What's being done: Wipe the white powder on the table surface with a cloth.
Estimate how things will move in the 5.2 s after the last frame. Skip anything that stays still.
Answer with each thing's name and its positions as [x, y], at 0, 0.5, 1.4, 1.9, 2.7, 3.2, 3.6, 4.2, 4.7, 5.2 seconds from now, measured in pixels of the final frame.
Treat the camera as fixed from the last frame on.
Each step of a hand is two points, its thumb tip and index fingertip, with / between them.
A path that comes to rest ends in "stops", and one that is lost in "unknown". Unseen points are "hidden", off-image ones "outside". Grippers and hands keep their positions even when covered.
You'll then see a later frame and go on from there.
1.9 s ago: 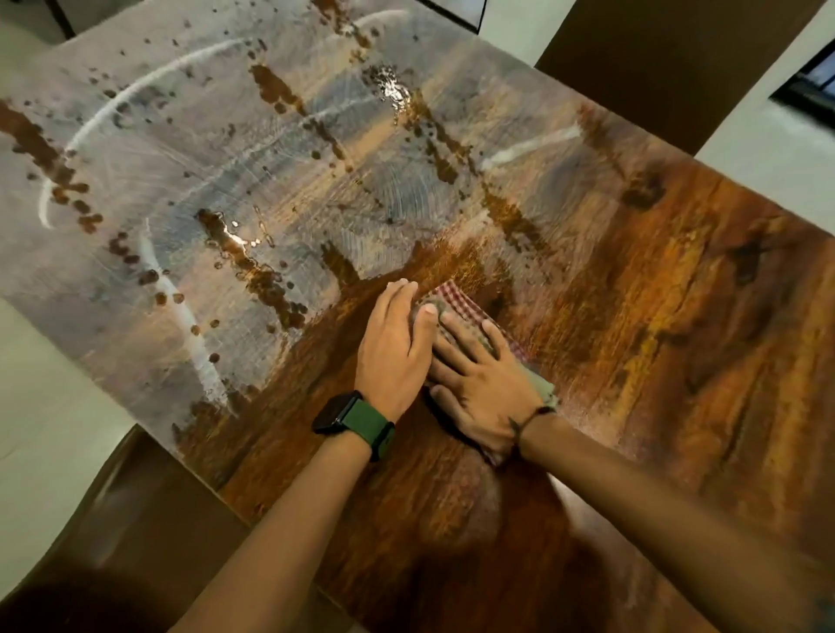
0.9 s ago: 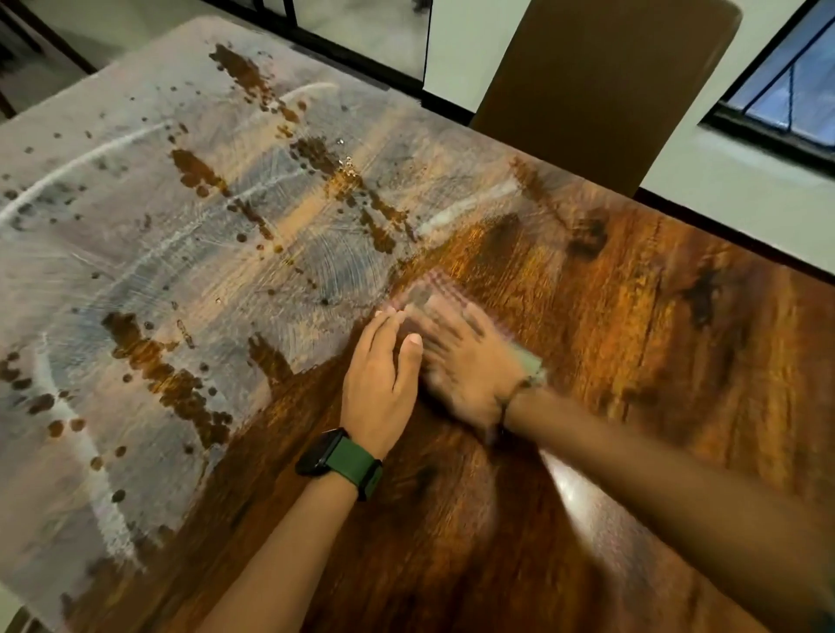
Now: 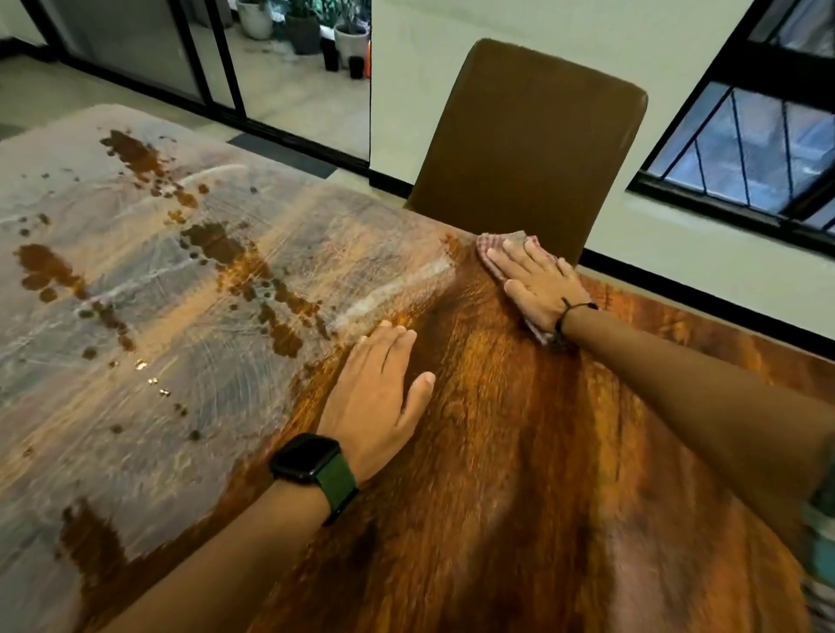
red checkered cloth: [524, 281] [492, 270] [438, 318] [423, 330] [434, 261] [442, 256] [388, 370] [325, 450] [196, 616] outside
left hand: [428, 370]/[411, 320] [417, 356]/[385, 309] [416, 358]/[376, 299] [416, 357]/[368, 298] [363, 435]/[316, 359] [357, 420]/[302, 351] [356, 424]/[295, 351] [193, 548]/[159, 450] outside outside
right hand: [508, 277]/[492, 244] [472, 268]/[451, 238] [412, 315]/[387, 289] [384, 319]/[366, 297] [402, 259]/[393, 234] [417, 247]/[406, 223] [358, 372]/[321, 340] [294, 453]/[242, 417] [171, 622]/[105, 570] outside

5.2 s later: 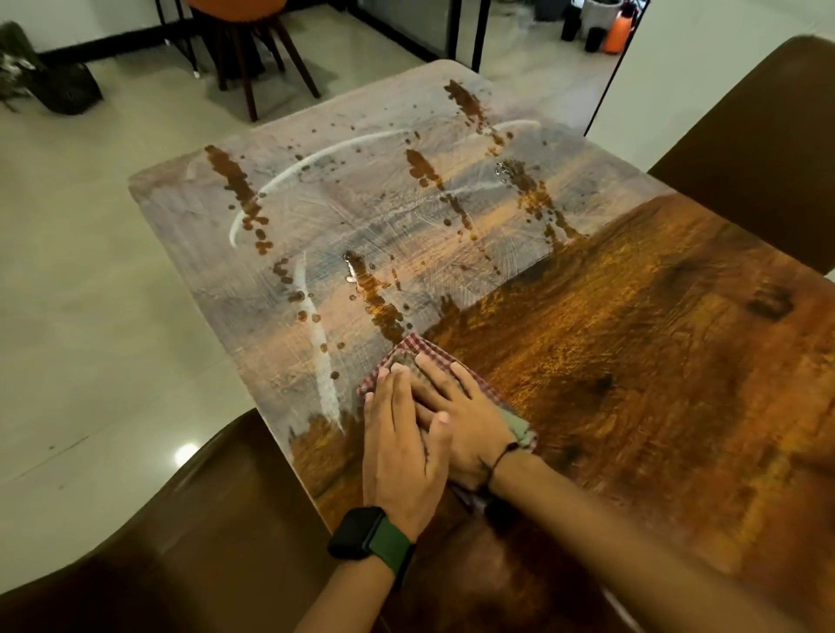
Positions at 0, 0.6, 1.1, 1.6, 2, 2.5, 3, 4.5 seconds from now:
red checkered cloth: [444, 411] [404, 439] [350, 426] [299, 413] [351, 481] [360, 505] [337, 413] [426, 400]
left hand: [441, 409]/[402, 357] [364, 455]/[327, 392] unknown
right hand: [415, 420]/[394, 378] [382, 438]/[357, 392] unknown

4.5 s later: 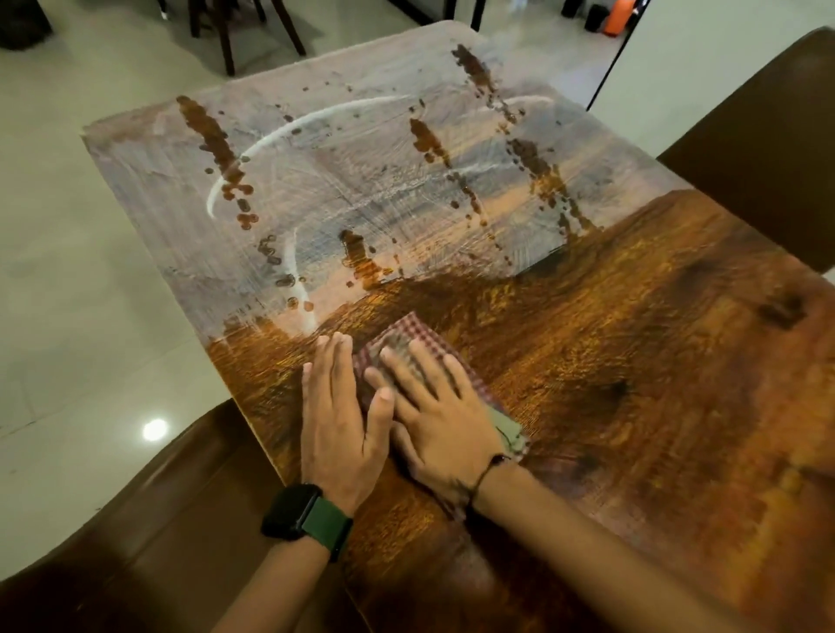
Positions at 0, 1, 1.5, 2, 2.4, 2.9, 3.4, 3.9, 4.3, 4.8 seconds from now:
red checkered cloth: [433, 402] [513, 334] [582, 268] [662, 226] [684, 213] [659, 260] [650, 302] [613, 382] [629, 351] [587, 389]
left hand: [393, 379]/[351, 329] [538, 297]/[497, 248] [575, 290]/[539, 240] [611, 289]/[583, 237] [620, 290]/[588, 239] [609, 301]/[572, 264] [618, 297]/[577, 265] [599, 297]/[564, 247] [521, 361]/[491, 309] [486, 417]/[450, 353]
right hand: [391, 415]/[375, 364] [481, 342]/[478, 288] [550, 269]/[537, 230] [629, 220]/[622, 190] [668, 196]/[661, 171] [647, 246]/[635, 214] [620, 302]/[600, 268] [568, 394]/[545, 355] [577, 343]/[577, 299] [528, 380]/[544, 328]

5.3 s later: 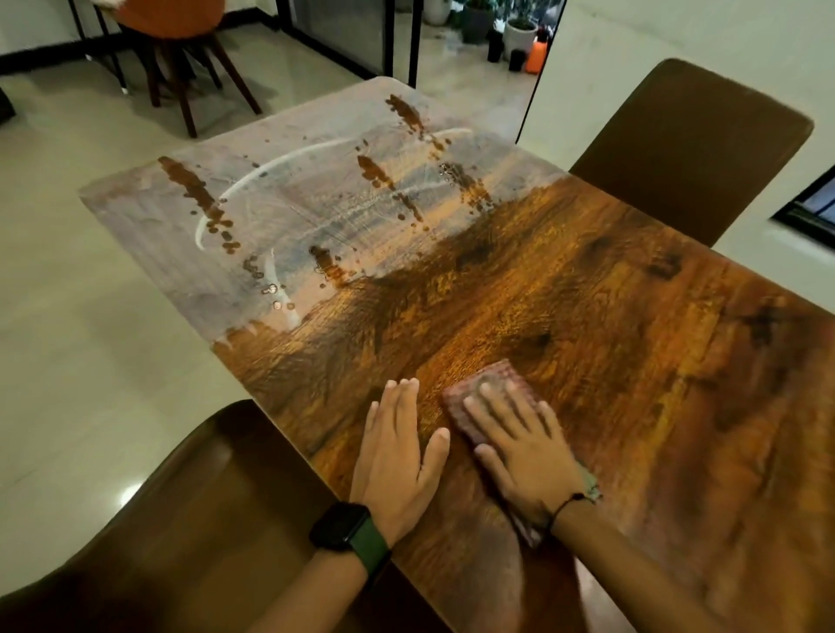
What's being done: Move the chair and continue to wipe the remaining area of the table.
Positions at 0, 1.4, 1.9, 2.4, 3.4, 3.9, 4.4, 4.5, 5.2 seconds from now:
red checkered cloth: [514, 441] hidden hidden outside outside [279, 307] [335, 331] [331, 327] [276, 280]

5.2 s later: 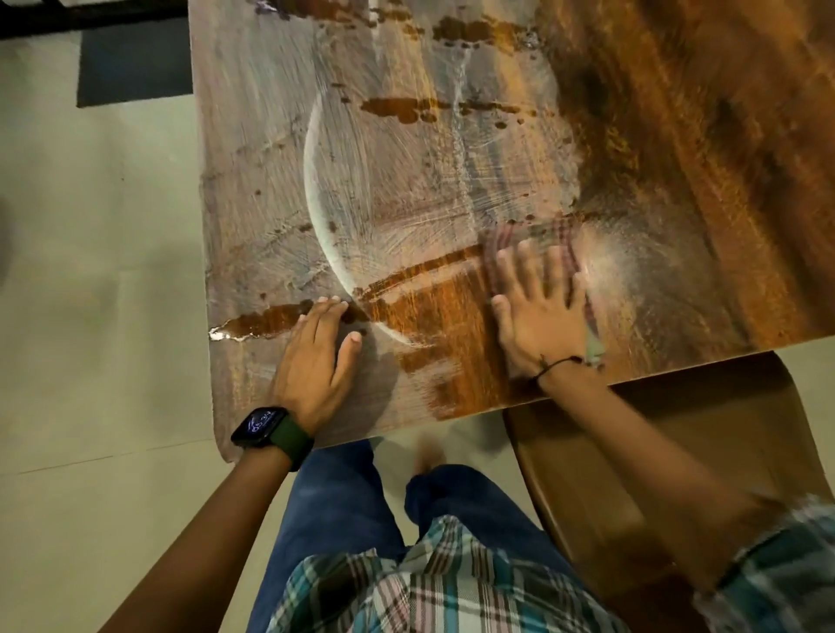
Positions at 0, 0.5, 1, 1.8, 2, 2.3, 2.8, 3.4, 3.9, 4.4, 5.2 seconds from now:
red checkered cloth: [540, 290] [557, 268] [550, 266] [452, 312] [313, 305] [300, 413] [247, 416] [295, 376] [482, 323] [619, 305] [526, 258]
left hand: [358, 331]/[348, 300] [372, 315]/[366, 290] [381, 312]/[373, 287] [284, 338]/[285, 313] [237, 351]/[242, 325] [205, 351]/[217, 323] [145, 372]/[163, 345] [180, 361]/[194, 332] [335, 345]/[336, 312] [447, 335]/[441, 303] [478, 227]/[471, 205]
right hand: [504, 293]/[511, 247] [520, 265]/[532, 235] [502, 278]/[502, 246] [420, 335]/[408, 290] [287, 335]/[266, 292] [264, 452]/[242, 419] [203, 447]/[179, 409] [275, 410]/[246, 371] [452, 340]/[447, 291] [582, 308]/[596, 264] [495, 251]/[520, 213]

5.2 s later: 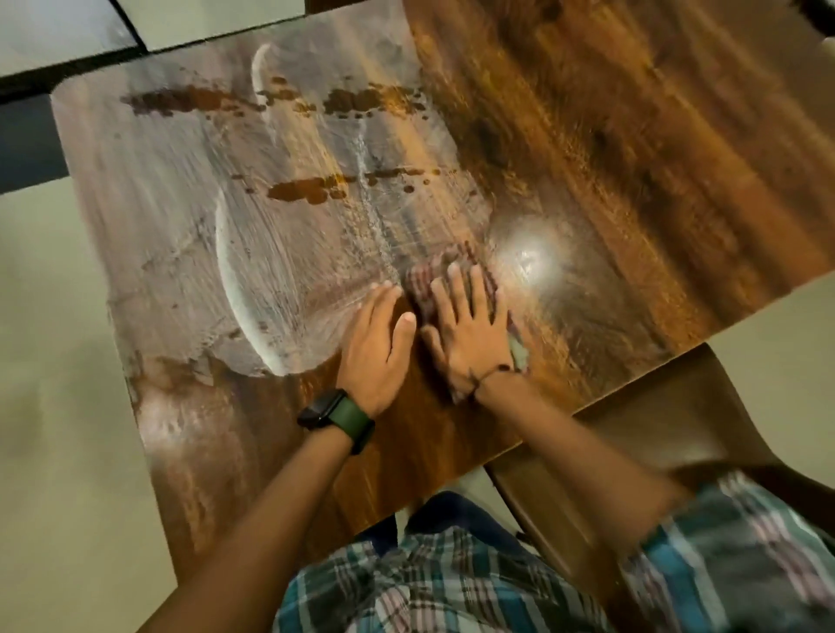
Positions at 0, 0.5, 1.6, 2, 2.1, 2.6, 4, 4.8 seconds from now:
red checkered cloth: [462, 316] [468, 218] [448, 149] [406, 248] [397, 185] [369, 236] [284, 245] [236, 387]
left hand: [407, 314]/[397, 285] [423, 284]/[416, 251] [406, 234]/[389, 209] [387, 230]/[370, 202] [384, 238]/[366, 210] [364, 237]/[347, 213] [258, 314]/[233, 291] [176, 349]/[158, 331]
right hand: [431, 317]/[446, 273] [438, 215]/[450, 187] [421, 151]/[419, 118] [372, 269]/[349, 240] [375, 199]/[360, 167] [348, 254]/[326, 224] [261, 265]/[234, 231] [236, 431]/[182, 396]

